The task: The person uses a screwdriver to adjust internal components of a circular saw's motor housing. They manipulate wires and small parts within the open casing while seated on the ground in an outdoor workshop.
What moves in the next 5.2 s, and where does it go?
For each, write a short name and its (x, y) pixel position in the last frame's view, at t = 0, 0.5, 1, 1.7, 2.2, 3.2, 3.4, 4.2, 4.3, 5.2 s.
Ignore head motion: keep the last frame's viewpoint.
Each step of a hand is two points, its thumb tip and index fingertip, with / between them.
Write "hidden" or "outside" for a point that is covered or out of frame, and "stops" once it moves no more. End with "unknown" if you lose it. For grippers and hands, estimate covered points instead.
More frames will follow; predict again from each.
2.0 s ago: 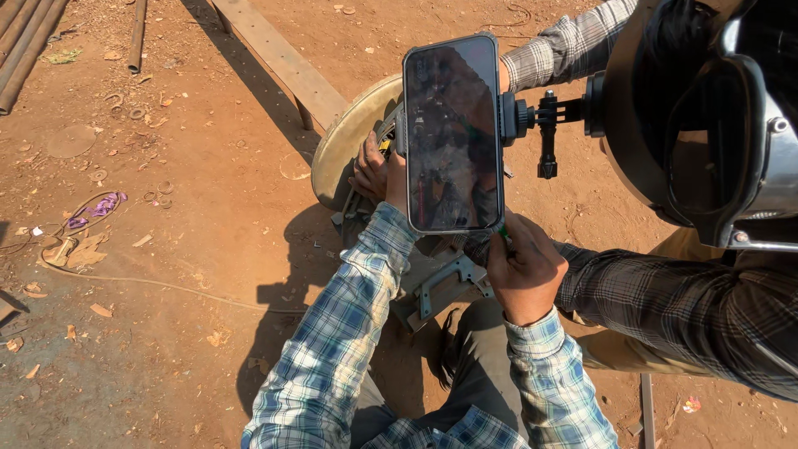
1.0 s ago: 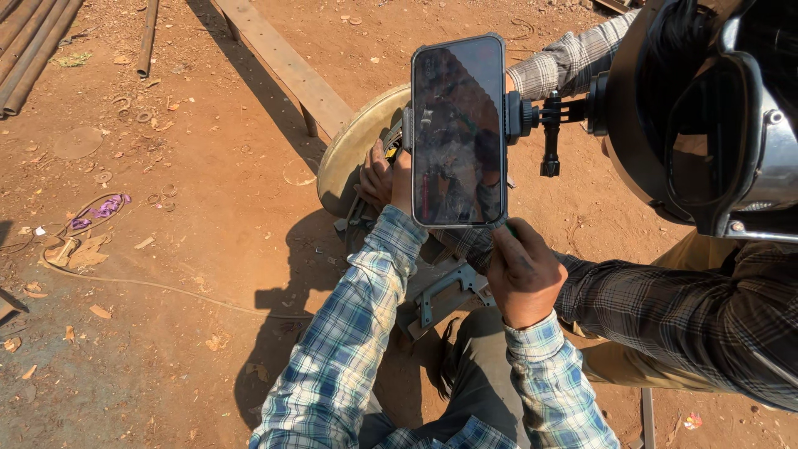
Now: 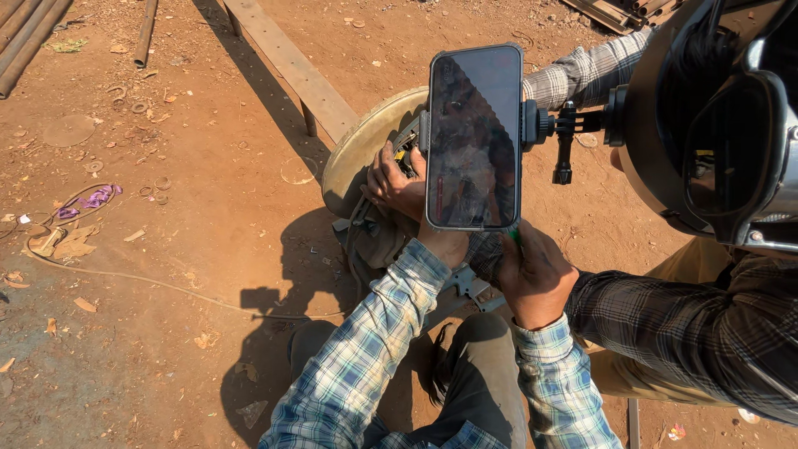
green-handled screwdriver: (512, 233) (509, 233) (506, 234) (501, 245) (487, 212) (459, 147) (455, 146) (455, 149) (454, 150) (478, 166)
left hand: (477, 207)/(480, 186) (472, 199)/(478, 183) (487, 192)/(482, 173) (496, 204)/(494, 190) (496, 199)/(495, 188) (496, 189)/(500, 183) (500, 188)/(502, 177) (429, 140)/(435, 126) stops
right hand: (507, 235)/(520, 220) (514, 226)/(514, 230) (506, 239)/(519, 225) (527, 228)/(526, 236) (508, 226)/(522, 232) (507, 216)/(518, 217) (513, 221)/(517, 208) (498, 235)/(501, 200) (498, 236)/(505, 201) (509, 208)/(518, 181)

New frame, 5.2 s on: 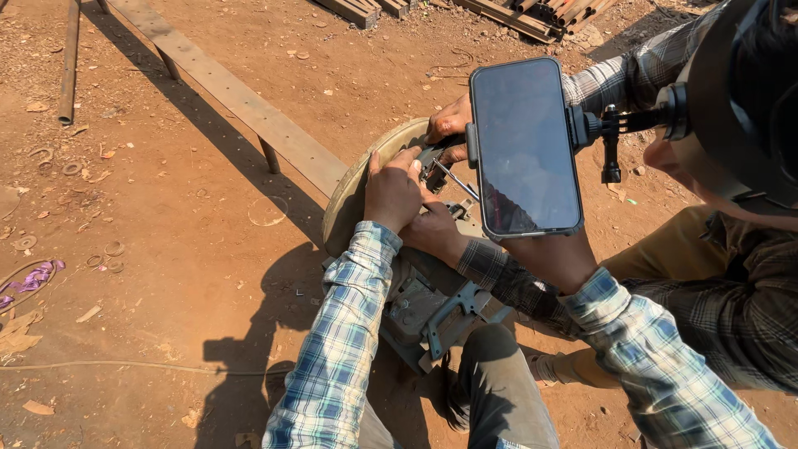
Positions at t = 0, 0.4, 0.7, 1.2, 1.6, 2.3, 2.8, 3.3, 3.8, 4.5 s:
green-handled screwdriver: (469, 191) (486, 207) (489, 204) (492, 201) (488, 214) (494, 244) (486, 237) (485, 237) (486, 233) (484, 229)
left hand: (415, 163)/(417, 149) (411, 168)/(416, 153) (413, 165)/(416, 150) (415, 164)/(416, 149) (413, 166)/(415, 149) (477, 268)/(476, 255) (491, 253)/(496, 246) (491, 252)/(496, 245) (482, 251)/(495, 241) (492, 239)/(507, 237)
right hand: (506, 230)/(511, 201) (510, 215)/(510, 208) (510, 215)/(508, 209) (513, 237)/(499, 209) (502, 218)/(495, 219) (507, 271)/(519, 249) (501, 262)/(510, 240) (501, 263)/(510, 240) (503, 267)/(503, 242) (506, 226)/(503, 225)

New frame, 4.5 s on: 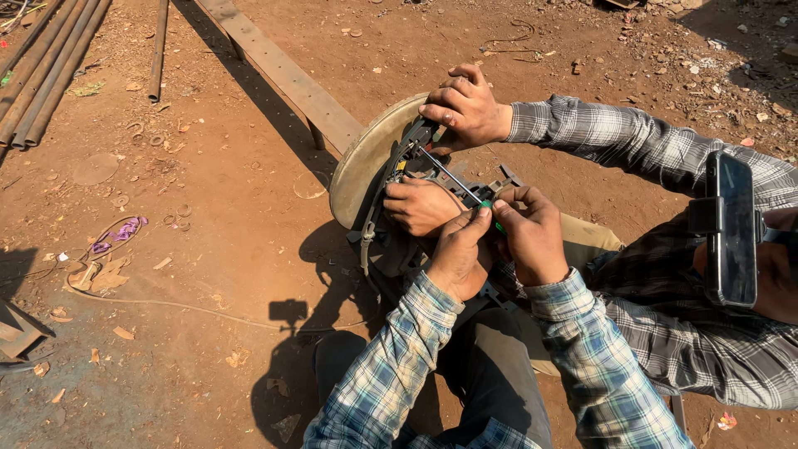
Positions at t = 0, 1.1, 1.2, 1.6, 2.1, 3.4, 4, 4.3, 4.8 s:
left hand: (484, 210)/(500, 209) (490, 206)/(500, 213) (491, 206)/(501, 213) (488, 207)/(495, 211) (419, 190)/(418, 177) (405, 155)/(408, 142) stops
right hand: (497, 198)/(497, 197) (512, 244)/(530, 232) (508, 248)/(523, 233) (503, 235)/(508, 215) (514, 235)/(492, 200) (504, 207)/(507, 193) (500, 210)/(503, 207) (493, 224)/(508, 204) (479, 213)/(488, 216)

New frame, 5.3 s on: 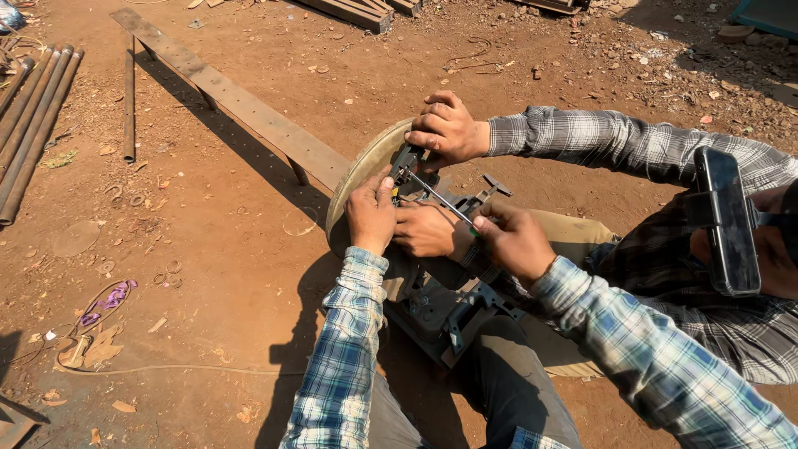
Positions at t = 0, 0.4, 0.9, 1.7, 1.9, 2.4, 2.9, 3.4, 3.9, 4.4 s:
green-handled screwdriver: (465, 220) (472, 207) (467, 216) (468, 377) (462, 379) (464, 381) (493, 375) (449, 395) (513, 364) (482, 385)
left hand: (389, 178)/(390, 166) (389, 178)/(389, 166) (386, 178)/(386, 166) (381, 391)/(372, 368) (389, 389)/(381, 367) (395, 381)/(385, 365) (396, 383)/(386, 366) (389, 384)/(381, 372) (378, 395)/(370, 381) (382, 403)/(374, 387)
right hand: (478, 236)/(482, 215) (475, 228)/(497, 208) (478, 205)/(480, 234) (474, 382)/(476, 386) (472, 372)/(483, 394) (472, 376)/(472, 390) (415, 235)/(410, 240) (463, 398)/(458, 399) (444, 168)/(450, 170) (464, 357)/(455, 339)

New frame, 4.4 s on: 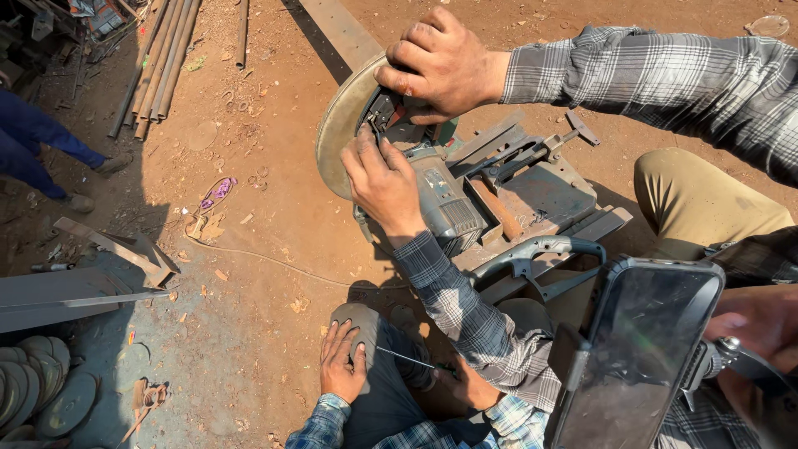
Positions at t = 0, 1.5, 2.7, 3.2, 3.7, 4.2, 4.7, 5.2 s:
green-handled screwdriver: (428, 364) (464, 359) (451, 150) (472, 156) (473, 161) (473, 160) (446, 149) (439, 164)
left hand: (360, 346)/(358, 331) (362, 346)/(360, 332) (372, 332)/(371, 321) (382, 333)/(382, 324) (386, 334)/(386, 325) (386, 332)/(384, 324) (414, 270)/(419, 250) (450, 190)/(469, 176)
right hand: (414, 334)/(420, 313) (474, 371)/(478, 362) (459, 167)/(473, 149) (471, 161)/(484, 148) (470, 168)/(484, 157) (481, 175)/(490, 186) (468, 188)/(468, 186) (444, 190)/(441, 173)

